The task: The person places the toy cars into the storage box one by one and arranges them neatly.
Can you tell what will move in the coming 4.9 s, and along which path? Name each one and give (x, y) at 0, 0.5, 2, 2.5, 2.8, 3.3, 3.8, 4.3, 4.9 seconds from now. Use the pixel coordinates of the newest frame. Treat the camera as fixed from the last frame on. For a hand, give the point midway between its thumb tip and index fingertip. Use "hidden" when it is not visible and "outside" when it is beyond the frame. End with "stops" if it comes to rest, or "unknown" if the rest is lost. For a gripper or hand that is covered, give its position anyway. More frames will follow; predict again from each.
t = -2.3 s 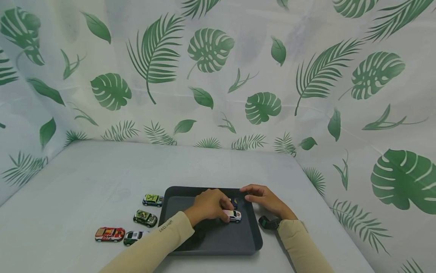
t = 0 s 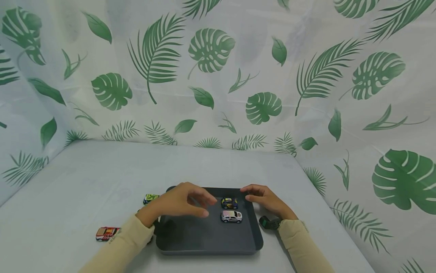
left hand: (218, 207) (207, 209) (167, 212) (150, 216) (142, 218) (131, 224) (124, 228) (121, 233) (122, 233)

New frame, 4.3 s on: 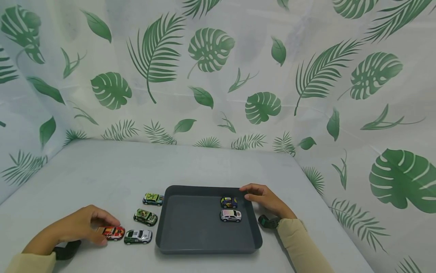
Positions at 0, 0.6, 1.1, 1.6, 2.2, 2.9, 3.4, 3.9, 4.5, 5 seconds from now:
red and orange toy car: (110, 233) (111, 233) (114, 227) (118, 219) (121, 211) (130, 206) (138, 205) (147, 207) (157, 207) (165, 210)
left hand: (121, 232) (122, 232) (125, 225) (129, 217) (133, 209) (142, 205) (150, 204) (159, 206) (170, 206) (178, 209)

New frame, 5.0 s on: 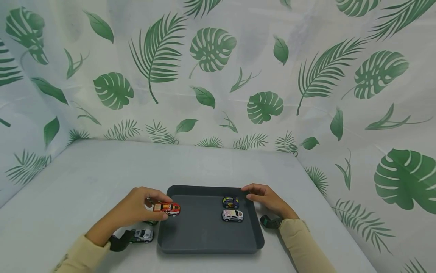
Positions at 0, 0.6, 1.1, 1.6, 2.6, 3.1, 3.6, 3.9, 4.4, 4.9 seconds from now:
red and orange toy car: (166, 209) (176, 213) (182, 214) (192, 216) (208, 222) (218, 225) (224, 224) (229, 225) (233, 229) (234, 231)
left hand: (179, 209) (188, 214) (195, 215) (204, 217) (219, 224) (229, 227) (235, 226) (240, 226) (244, 228) (245, 230)

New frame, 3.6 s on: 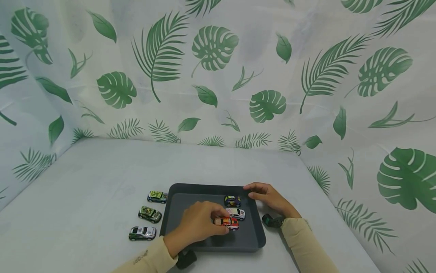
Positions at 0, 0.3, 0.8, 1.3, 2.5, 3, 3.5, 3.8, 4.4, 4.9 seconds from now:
red and orange toy car: (225, 223) (230, 224) (235, 228) (236, 230) stops
left hand: (237, 225) (241, 224) (245, 227) (246, 228) (248, 226) (247, 222) (230, 201) (216, 198) (193, 191) (180, 188)

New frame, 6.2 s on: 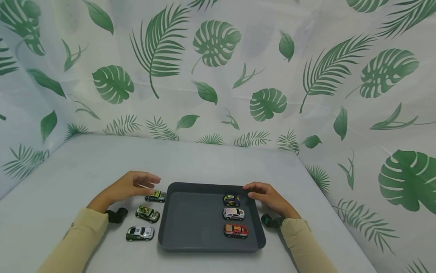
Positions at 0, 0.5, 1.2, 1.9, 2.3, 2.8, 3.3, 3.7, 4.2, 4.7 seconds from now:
lime green and silver toy car: (155, 196) (155, 196) (156, 198) (156, 199) (155, 194) (154, 184) (156, 182) (160, 182) (164, 183) (170, 183)
left hand: (166, 186) (163, 191) (163, 197) (163, 197) (162, 193) (161, 184) (164, 181) (168, 181) (173, 183) (178, 184)

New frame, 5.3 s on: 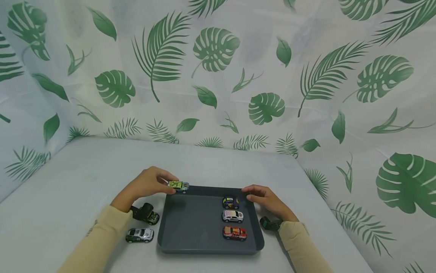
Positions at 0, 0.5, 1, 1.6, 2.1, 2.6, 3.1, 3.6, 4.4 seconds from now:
lime green and silver toy car: (178, 186) (182, 187) (188, 189) (195, 192) (198, 195) (199, 199) stops
left hand: (185, 187) (189, 188) (195, 191) (201, 193) (203, 195) (204, 198) (204, 201) (204, 201) (200, 197)

